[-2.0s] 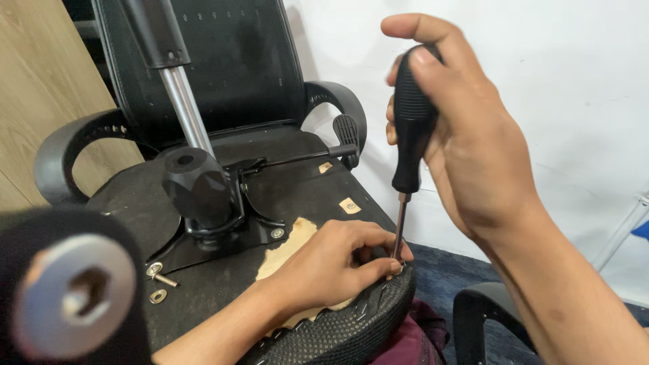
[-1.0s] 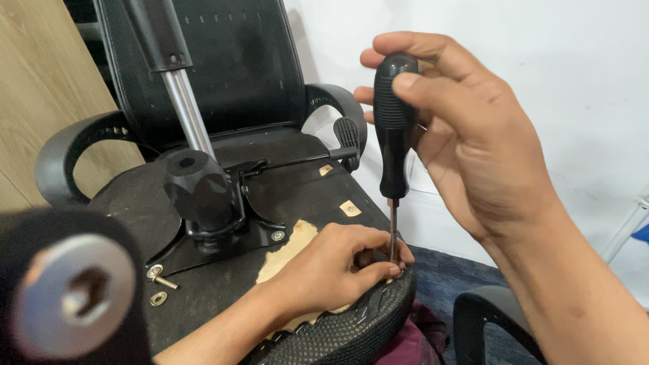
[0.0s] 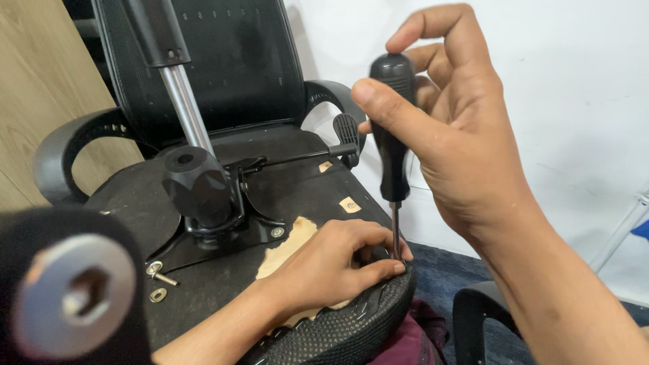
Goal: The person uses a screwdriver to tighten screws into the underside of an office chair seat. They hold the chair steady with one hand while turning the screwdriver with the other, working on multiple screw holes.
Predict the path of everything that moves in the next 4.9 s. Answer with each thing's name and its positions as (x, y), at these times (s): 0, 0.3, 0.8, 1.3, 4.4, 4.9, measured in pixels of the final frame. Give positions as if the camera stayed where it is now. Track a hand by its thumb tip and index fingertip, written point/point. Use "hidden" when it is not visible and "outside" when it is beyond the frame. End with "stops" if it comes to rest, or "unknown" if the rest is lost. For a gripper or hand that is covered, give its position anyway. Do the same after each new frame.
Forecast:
black-handled screwdriver: (393, 154) (414, 153) (396, 153) (403, 147) hidden hidden
right hand: (369, 99)/(400, 55) (419, 43)/(400, 59) (376, 86)/(382, 53) (432, 53)/(375, 47) unknown

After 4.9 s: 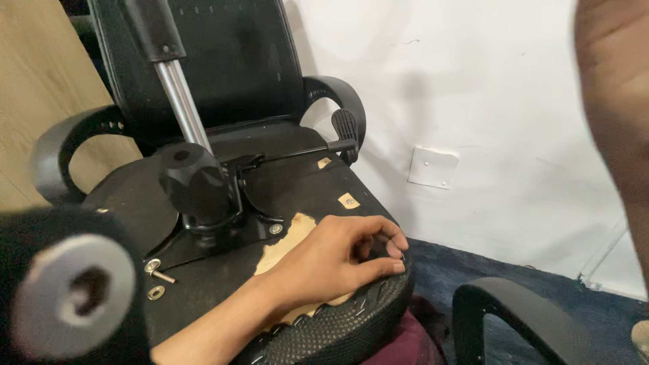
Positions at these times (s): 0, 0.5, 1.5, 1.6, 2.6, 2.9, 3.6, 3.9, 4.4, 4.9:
black-handled screwdriver: hidden (426, 105) (420, 137) (420, 135) (417, 144) (409, 144) (413, 146) (396, 148) (415, 145) (436, 154)
left hand: (399, 269)/(402, 250) (377, 242)/(385, 231) (396, 257)/(395, 248) (398, 256)/(397, 244) (391, 263)/(404, 249) (390, 267)/(406, 251) (389, 267)/(403, 255) (387, 265)/(404, 253) (388, 260)/(403, 251) (392, 267)/(409, 250)
right hand: outside (439, 38)/(450, 28) (456, 80)/(433, 38) (454, 79)/(429, 35) (399, 65)/(396, 69) (426, 49)/(385, 43) (430, 32)/(394, 56) (378, 78)/(385, 49) (409, 66)/(393, 40) (420, 58)/(439, 72)

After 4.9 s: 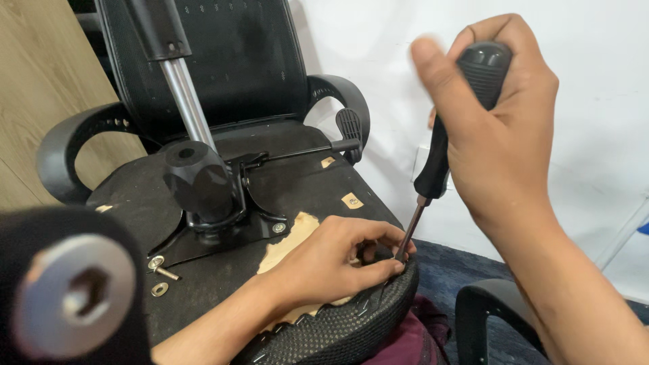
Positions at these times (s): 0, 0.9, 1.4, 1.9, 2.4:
black-handled screwdriver: (442, 154) (391, 159) (411, 157) (365, 168) (413, 158)
long silver bolt: (167, 274) (167, 274) (167, 274) (173, 272) (135, 239)
left hand: (395, 266)/(412, 249) (271, 225)/(282, 220) (137, 276)/(139, 276) (158, 275)/(158, 267) (111, 234)/(122, 228)
right hand: (428, 57)/(446, 71) (402, 74)/(360, 101) (458, 85)/(413, 116) (356, 100)/(336, 111) (396, 114)/(402, 118)

